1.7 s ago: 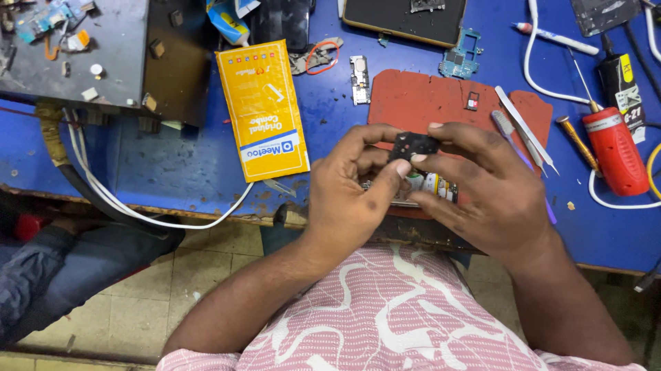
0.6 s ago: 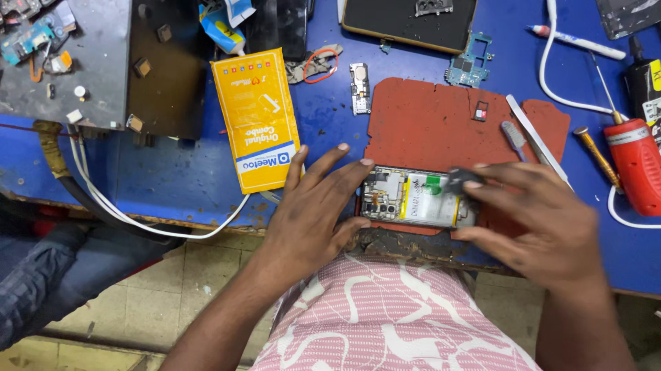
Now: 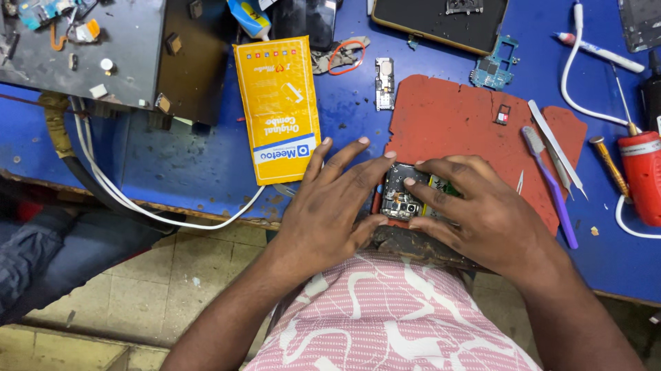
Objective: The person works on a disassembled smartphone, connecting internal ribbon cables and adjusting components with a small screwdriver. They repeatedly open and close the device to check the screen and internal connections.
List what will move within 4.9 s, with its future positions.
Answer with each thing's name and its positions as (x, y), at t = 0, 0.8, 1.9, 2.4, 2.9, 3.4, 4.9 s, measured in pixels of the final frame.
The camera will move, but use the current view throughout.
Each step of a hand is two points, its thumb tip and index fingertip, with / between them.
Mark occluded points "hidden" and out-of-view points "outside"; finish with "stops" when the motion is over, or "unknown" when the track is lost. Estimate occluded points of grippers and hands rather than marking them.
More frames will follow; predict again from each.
black plastic motherboard cover: (401, 182) (413, 176) (417, 174) (409, 173) stops
small gold screwdriver: (612, 170) (612, 170) (612, 170) (612, 170) (612, 170) (612, 170) (557, 18)
left hand: (382, 223)/(387, 159) (383, 219)/(393, 189) (388, 223)/(411, 193) (389, 228)/(406, 198) (388, 227)/(410, 198) (402, 225)/(421, 196) (411, 236)/(421, 200)
right hand: (413, 231)/(408, 186) (419, 232)/(410, 185) (428, 232)/(431, 201) (448, 226)/(442, 203) (449, 231)/(428, 203) (449, 231)/(437, 210) (539, 30)/outside

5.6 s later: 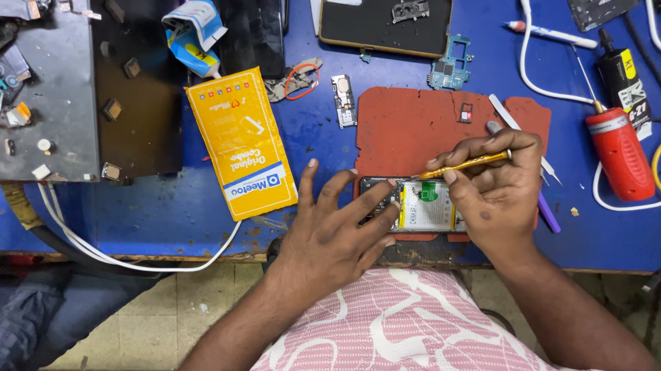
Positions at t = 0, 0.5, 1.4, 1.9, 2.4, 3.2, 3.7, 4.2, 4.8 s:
small gold screwdriver: (462, 165) (459, 166) hidden hidden hidden (407, 182) (485, 28) (490, 39) (431, 185)
left hand: (388, 246)/(392, 210) (388, 246)/(392, 211) (391, 232)/(413, 207) (365, 233)/(388, 208) (363, 239)/(378, 212) (387, 242)/(390, 207) (391, 248)/(395, 212) (388, 253)/(392, 212) (369, 227)/(349, 197)
right hand: (449, 172)/(487, 151) (447, 173)/(482, 149) (420, 131)/(427, 111) (431, 128)/(434, 113) (426, 138)/(425, 121) (400, 191)/(406, 170) (463, 40)/(502, 1) (460, 51)/(507, 16) (414, 196)/(449, 173)

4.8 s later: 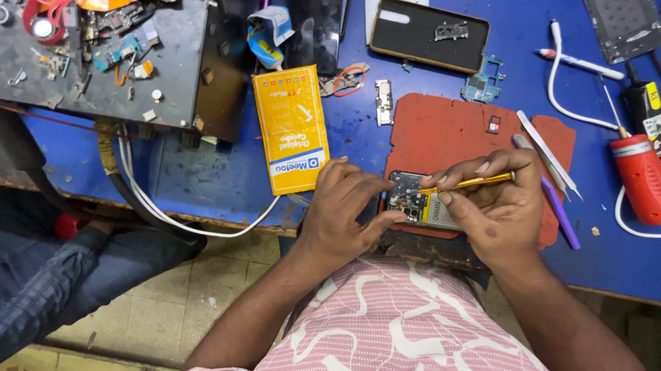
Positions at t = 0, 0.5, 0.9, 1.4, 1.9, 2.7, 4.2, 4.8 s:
small gold screwdriver: (465, 183) (450, 191) (450, 194) (489, 185) (479, 191) hidden hidden (546, 208)
left hand: (402, 218)/(386, 187) (391, 205)/(386, 196) (391, 203)/(386, 194) (384, 213)/(397, 208) (393, 222)/(400, 220) (391, 225)/(404, 219) (392, 227)/(407, 221) (399, 216)/(399, 211)
right hand: (447, 193)/(484, 171) (435, 201)/(465, 179) (434, 205)/(465, 184) (468, 194)/(508, 167) (459, 199)/(492, 173) (443, 224)/(444, 206) (443, 226)/(436, 205) (524, 207)/(573, 173)

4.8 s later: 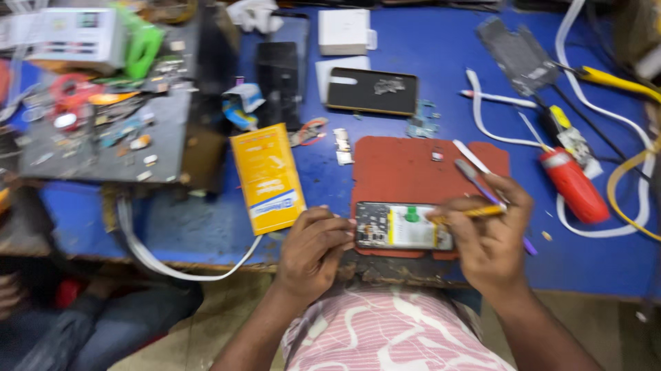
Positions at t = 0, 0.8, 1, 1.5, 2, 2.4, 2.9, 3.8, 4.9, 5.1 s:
small gold screwdriver: (470, 213) (452, 224) (428, 221) (420, 227) (432, 206) (444, 158) (447, 104) (380, 80) (520, 251) (428, 203)
small camera lens bracket: (389, 87) (389, 87) (389, 87) (389, 87) (389, 87) (389, 87) (389, 87) (371, 86) (439, 240) (392, 218)
left hand: (350, 242)/(348, 237) (337, 242)/(333, 233) (345, 232)/(344, 224) (360, 238)/(353, 229) (338, 229)/(327, 225) (297, 221)/(288, 221) (312, 227)/(305, 225) (321, 227)/(316, 227) (322, 225)/(314, 222) (335, 228)/(325, 226)
right hand: (454, 216)/(482, 181) (463, 226)/(453, 209) (424, 231)/(431, 224) (410, 236)/(434, 218) (420, 209)/(452, 196) (429, 152)/(427, 145) (420, 115)/(427, 107) (374, 92)/(378, 72) (446, 260)/(454, 225) (409, 208)/(399, 199)

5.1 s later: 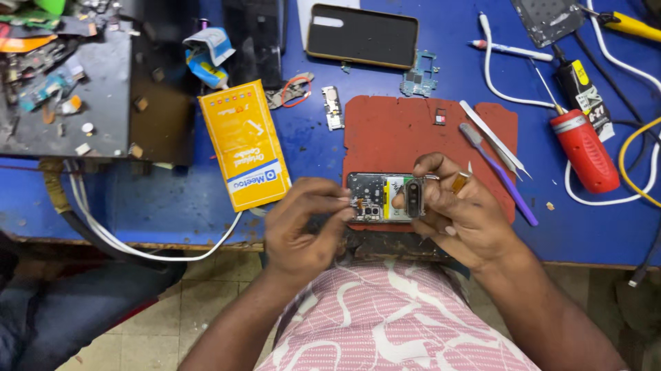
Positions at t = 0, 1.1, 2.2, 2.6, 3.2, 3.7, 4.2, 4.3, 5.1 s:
small gold screwdriver: (458, 183) (434, 210) (393, 246) (391, 251) (399, 240) (388, 238) (387, 247) (392, 249) (448, 238)
small camera lens bracket: (414, 198) (371, 197) (356, 212) (358, 212) (359, 214) (353, 215) (354, 215) (355, 215) (368, 210)
left hand: (351, 207)/(341, 206) (352, 204)/(342, 206) (320, 213)/(309, 214) (343, 231)/(336, 229) (336, 228)/(328, 228) (332, 227)/(323, 228) (339, 232)/(332, 231) (344, 235)/(339, 232) (350, 232)/(353, 223)
right hand: (435, 188)/(423, 176) (388, 215)/(383, 191) (369, 225)/(364, 212) (373, 228)/(365, 212) (370, 227)/(371, 205) (362, 228)/(358, 207) (375, 236)/(355, 215) (379, 233)/(361, 215) (424, 230)/(408, 216)

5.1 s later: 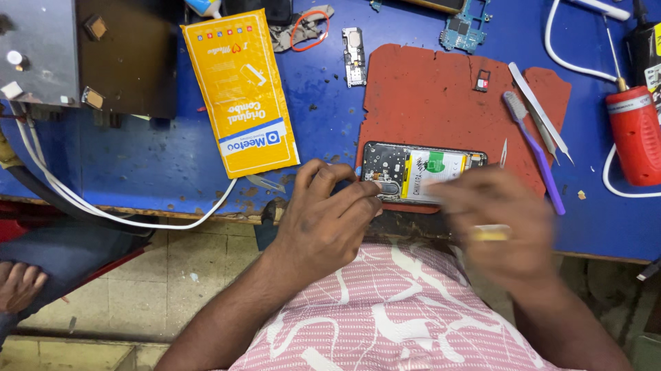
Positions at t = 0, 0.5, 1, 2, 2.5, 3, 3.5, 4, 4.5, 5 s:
small gold screwdriver: (487, 233) (458, 210) (444, 216) (474, 208) (443, 208) hidden hidden hidden (571, 23) outside
left hand: (371, 211)/(376, 202) (383, 214)/(374, 207) (384, 214)/(375, 205) (373, 211)/(392, 193) (371, 209)/(391, 188) (373, 212)/(393, 193) (376, 216)/(396, 196) (378, 217)/(395, 199) (386, 214)/(395, 196) (380, 206)/(395, 184)
right hand: (461, 220)/(442, 202) (448, 219)/(487, 198) (430, 222)/(470, 206) (463, 212)/(505, 200) (441, 213)/(466, 206) (426, 226)/(439, 211) (418, 226)/(423, 209) (418, 219)/(419, 207) (520, 43)/outside outside

